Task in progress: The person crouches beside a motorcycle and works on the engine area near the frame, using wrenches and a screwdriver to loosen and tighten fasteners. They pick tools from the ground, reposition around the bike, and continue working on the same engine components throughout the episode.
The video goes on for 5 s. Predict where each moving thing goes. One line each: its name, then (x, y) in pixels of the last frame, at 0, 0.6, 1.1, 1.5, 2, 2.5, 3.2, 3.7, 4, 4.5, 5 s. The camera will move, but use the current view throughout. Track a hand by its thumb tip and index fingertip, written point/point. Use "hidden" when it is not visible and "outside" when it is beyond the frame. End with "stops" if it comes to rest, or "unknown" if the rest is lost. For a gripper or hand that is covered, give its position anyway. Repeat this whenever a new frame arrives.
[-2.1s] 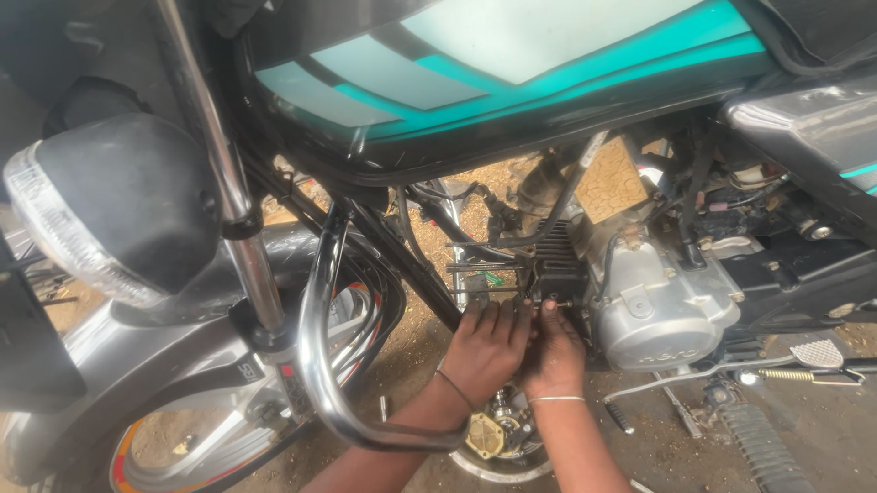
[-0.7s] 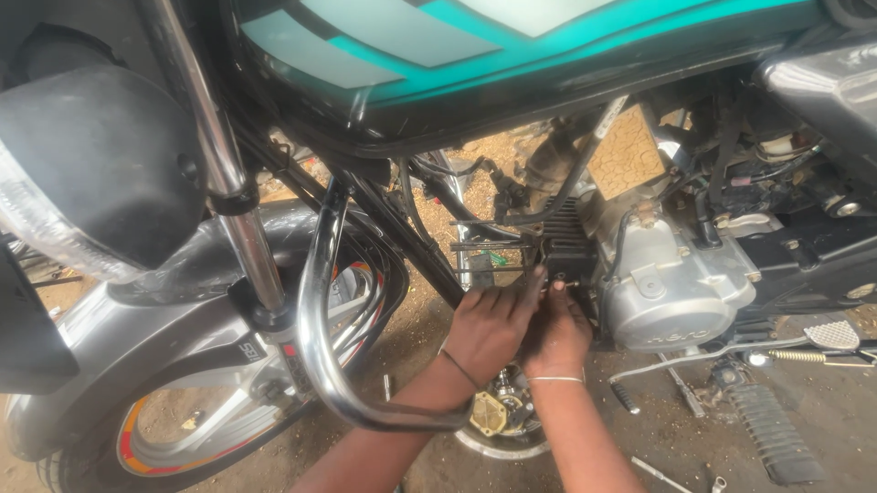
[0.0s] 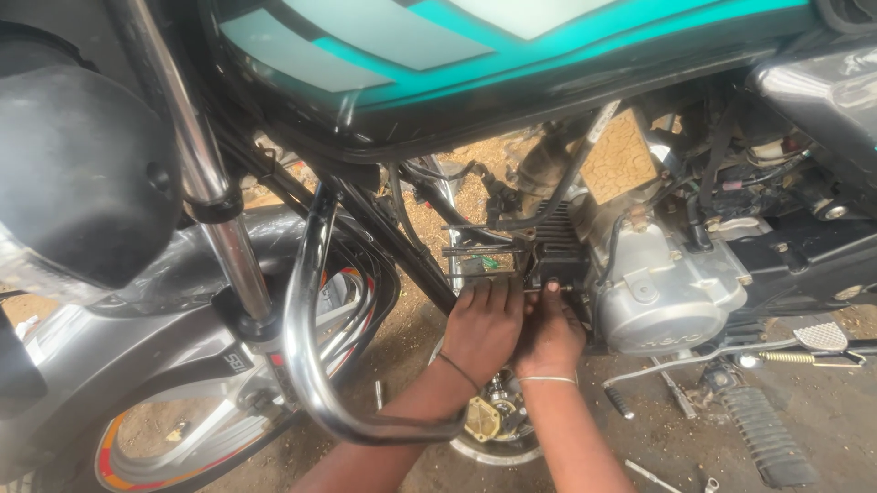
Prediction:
left hand: (517, 306)/(511, 267) (513, 321)/(518, 289) (518, 316)/(524, 281) (523, 298)/(508, 281) (517, 304)/(498, 287) (508, 324)/(515, 284) (517, 304)/(512, 282) (514, 313)/(500, 284) (509, 316)/(498, 289) (513, 316)/(517, 274) (519, 307)/(521, 284)

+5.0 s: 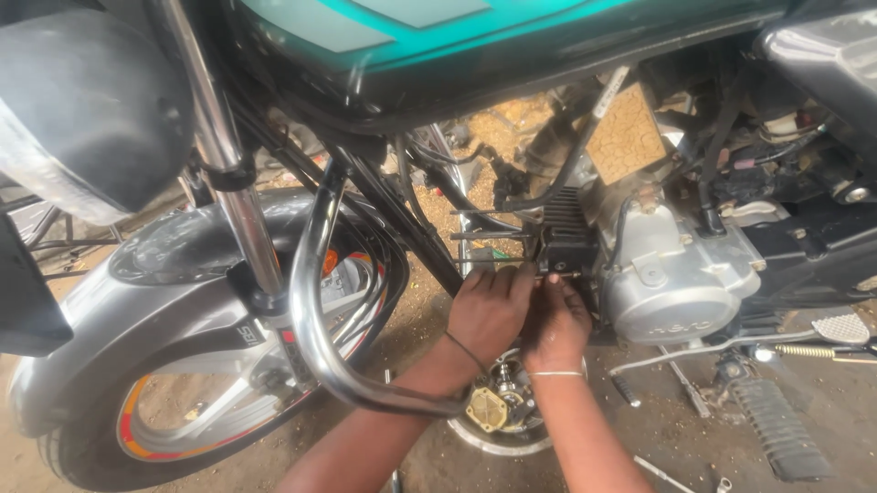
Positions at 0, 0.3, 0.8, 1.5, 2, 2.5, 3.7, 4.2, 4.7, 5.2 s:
left hand: (522, 290)/(524, 266) (518, 286)/(509, 269) (511, 300)/(505, 278) (514, 305)/(518, 270) (521, 283)/(514, 266) (512, 301)/(511, 279) (512, 301)/(509, 257) (526, 291)/(506, 292) (518, 299)/(528, 262) (516, 295)/(508, 285)

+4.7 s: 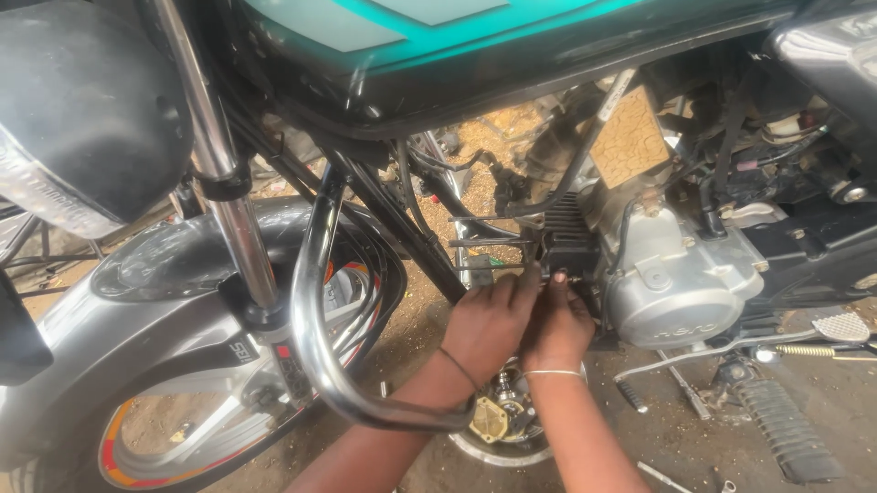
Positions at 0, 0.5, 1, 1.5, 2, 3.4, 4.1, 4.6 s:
small steel T-handle socket wrench: (523, 281) (530, 283) (502, 340) (550, 487) outside stops
left hand: (519, 307)/(529, 269) (517, 303)/(509, 293) (460, 357)/(462, 330) (384, 457)/(380, 452) (439, 489)/(436, 483) (422, 323)/(416, 322) (404, 238)/(439, 243) (444, 221)/(500, 234)
right hand: (560, 278)/(544, 285) (558, 278)/(546, 284) (575, 270)/(565, 276) (561, 409)/(558, 405) (556, 443)/(559, 433) (640, 457)/(644, 454) (540, 198)/(535, 176) (537, 289)/(560, 245)

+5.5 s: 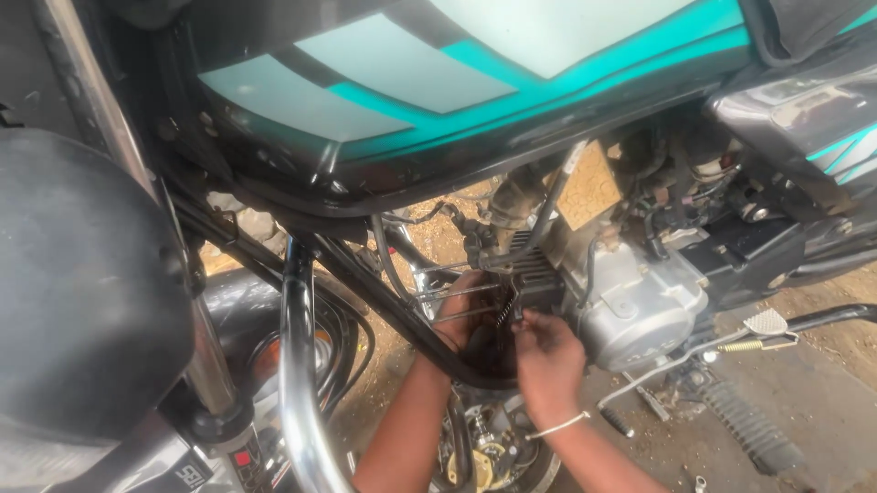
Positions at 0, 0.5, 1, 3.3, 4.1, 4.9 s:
green-handled screwdriver: hidden hidden outside outside (604, 404) (588, 432)
left hand: (479, 271)/(496, 276) (480, 282)/(491, 283) (460, 287)/(471, 285) outside (645, 486)/(647, 458) (601, 489)/(599, 441)
right hand: (524, 328)/(526, 315) (529, 339)/(524, 323) outside outside outside unknown

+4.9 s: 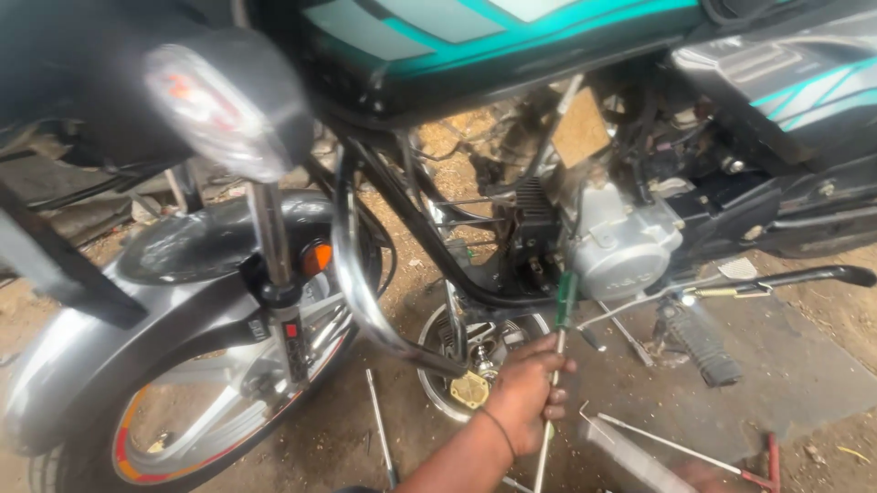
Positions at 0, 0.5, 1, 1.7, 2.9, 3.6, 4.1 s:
green-handled screwdriver: (560, 342) (571, 359) (549, 407) (521, 340) (587, 337) (582, 335) (567, 314)
steel ring spanner: (668, 413) (674, 366) hidden hidden hidden hidden hidden
left hand: (556, 361)/(562, 333) (560, 370)/(578, 347) (547, 398)/(565, 354) (525, 321)/(539, 316) (471, 208)/(497, 231) (464, 209)/(492, 231) (479, 214)/(508, 237)

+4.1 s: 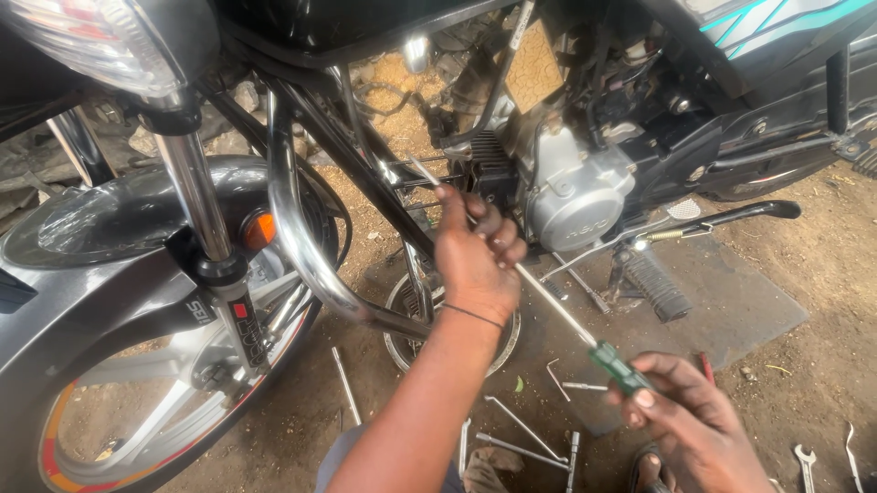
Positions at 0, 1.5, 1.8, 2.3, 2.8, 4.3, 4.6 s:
green-handled screwdriver: (548, 299) (535, 294) (542, 297) (582, 274) (558, 285) (565, 274) (565, 261)
left hand: (438, 188)/(476, 213) (526, 218)/(537, 235) (525, 217)/(537, 231) (569, 252)/(577, 240) (548, 235)/(558, 241) (564, 243)/(541, 202) (564, 230)/(566, 216)
right hand: (644, 399)/(633, 374) (565, 340)/(530, 316) (553, 348)/(554, 331) (599, 354)/(588, 301) (564, 352)/(568, 305) (566, 333)/(576, 284) (595, 334)/(598, 276)

